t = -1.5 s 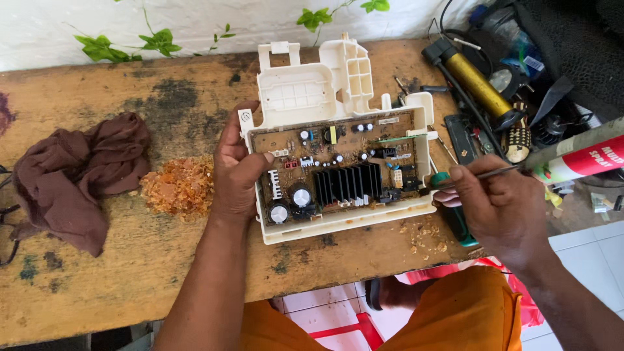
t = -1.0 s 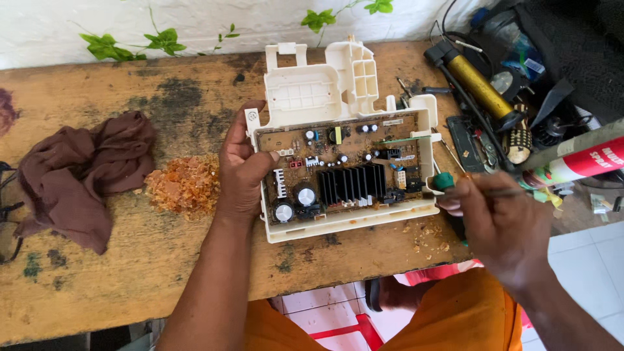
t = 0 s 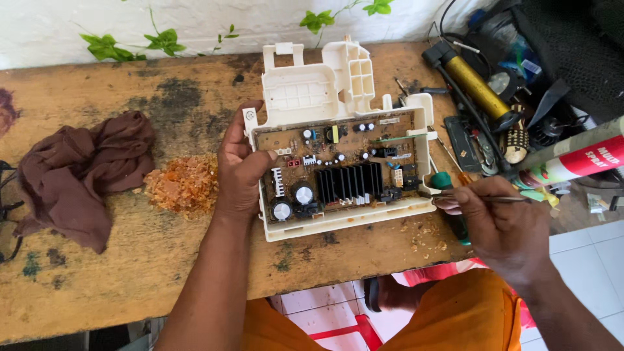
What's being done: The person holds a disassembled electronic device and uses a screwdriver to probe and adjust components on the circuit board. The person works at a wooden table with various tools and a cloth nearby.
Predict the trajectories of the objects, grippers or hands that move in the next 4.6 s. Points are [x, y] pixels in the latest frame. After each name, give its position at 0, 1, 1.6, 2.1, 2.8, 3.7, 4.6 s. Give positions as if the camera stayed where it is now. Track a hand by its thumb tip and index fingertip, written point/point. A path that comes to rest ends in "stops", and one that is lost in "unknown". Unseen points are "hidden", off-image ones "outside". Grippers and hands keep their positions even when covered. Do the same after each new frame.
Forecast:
thin flat-tipped metal tool: [470, 198] [465, 160] [475, 176] [476, 173] [473, 175] [465, 174] [484, 171]
right hand: [460, 190]/[449, 196] [452, 163]/[444, 179] [462, 176]/[447, 185] [462, 168]/[450, 182] [461, 170]/[451, 183] [451, 172]/[443, 182] [484, 173]/[472, 176]

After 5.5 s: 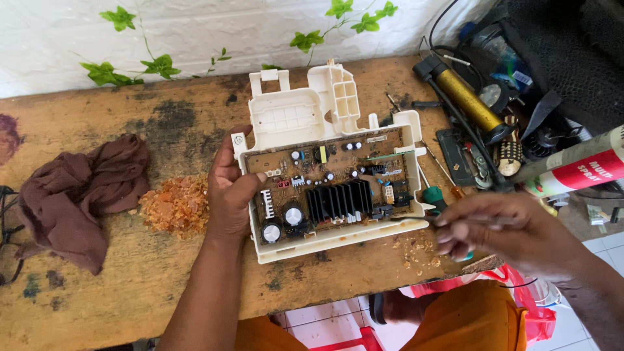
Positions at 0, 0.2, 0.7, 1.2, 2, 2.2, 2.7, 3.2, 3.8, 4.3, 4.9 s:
thin flat-tipped metal tool: [458, 220] [457, 233] [469, 217] [449, 212] [444, 208] [440, 209] [442, 207] [441, 210] [439, 215] [434, 209] [413, 217]
right hand: [460, 235]/[435, 225] [478, 233]/[436, 228] [492, 233]/[463, 209] [462, 217]/[436, 209] [472, 213]/[438, 207] [462, 214]/[430, 206] [457, 208]/[431, 206] [442, 215]/[425, 213] [461, 225]/[430, 213] [450, 209]/[415, 207] [426, 234]/[422, 227]

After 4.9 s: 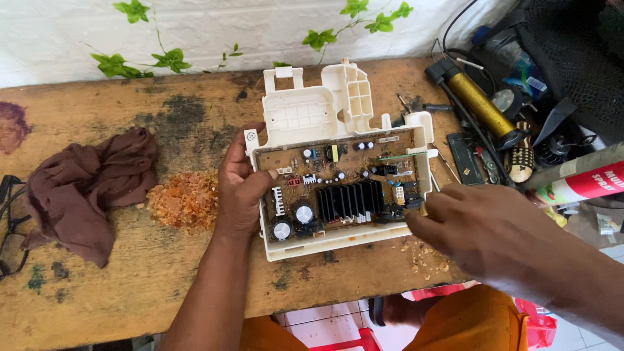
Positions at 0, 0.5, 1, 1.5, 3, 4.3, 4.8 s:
thin flat-tipped metal tool: [421, 220] [403, 234] [416, 224] [406, 232] [399, 230] [399, 226] [396, 226]
right hand: [434, 238]/[430, 231] [426, 242]/[401, 246] [415, 237]/[394, 228] [405, 242]/[384, 240] [401, 237]/[377, 236] [404, 235]/[383, 231] [395, 235]/[378, 231]

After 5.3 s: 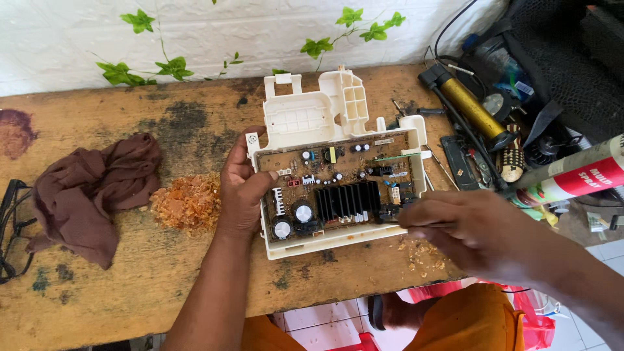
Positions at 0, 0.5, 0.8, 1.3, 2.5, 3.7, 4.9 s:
thin flat-tipped metal tool: [414, 225] [440, 217] [445, 224] [448, 218] [461, 197] [442, 231] [439, 251]
right hand: [419, 232]/[403, 229] [444, 222]/[431, 215] [439, 231]/[425, 224] [438, 224]/[433, 217] [456, 186]/[452, 189] [437, 241]/[424, 228] [463, 266]/[432, 260]

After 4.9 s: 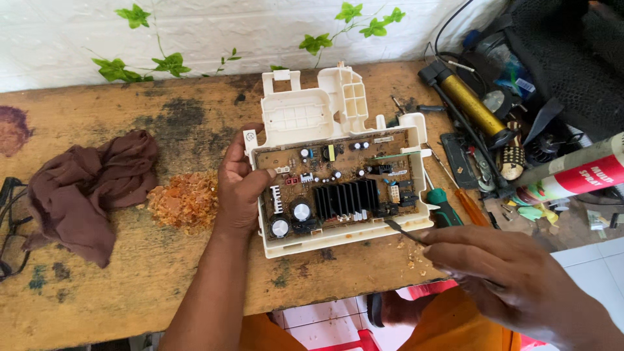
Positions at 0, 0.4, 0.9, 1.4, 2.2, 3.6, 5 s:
thin flat-tipped metal tool: [439, 250] [441, 250] [419, 246] [415, 241] [409, 235] [415, 231] [425, 211]
right hand: [463, 265]/[432, 259] [453, 263]/[428, 252] [405, 253]/[398, 243] [400, 237]/[397, 225] [393, 231]/[395, 231] [408, 238]/[398, 229] [419, 222]/[408, 210]

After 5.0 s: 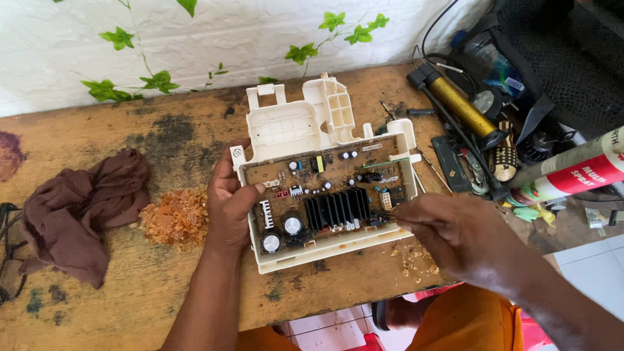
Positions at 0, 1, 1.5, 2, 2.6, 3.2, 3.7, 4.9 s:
thin flat-tipped metal tool: [414, 219] [421, 178] [402, 213] [410, 239] [411, 228] [422, 196] [411, 234] [413, 240]
right hand: [408, 231]/[397, 219] [423, 182]/[407, 185] [399, 222]/[385, 222] [430, 256]/[402, 253] [413, 241]/[395, 237] [425, 208]/[405, 205] [428, 251]/[406, 245] [431, 248]/[401, 250]

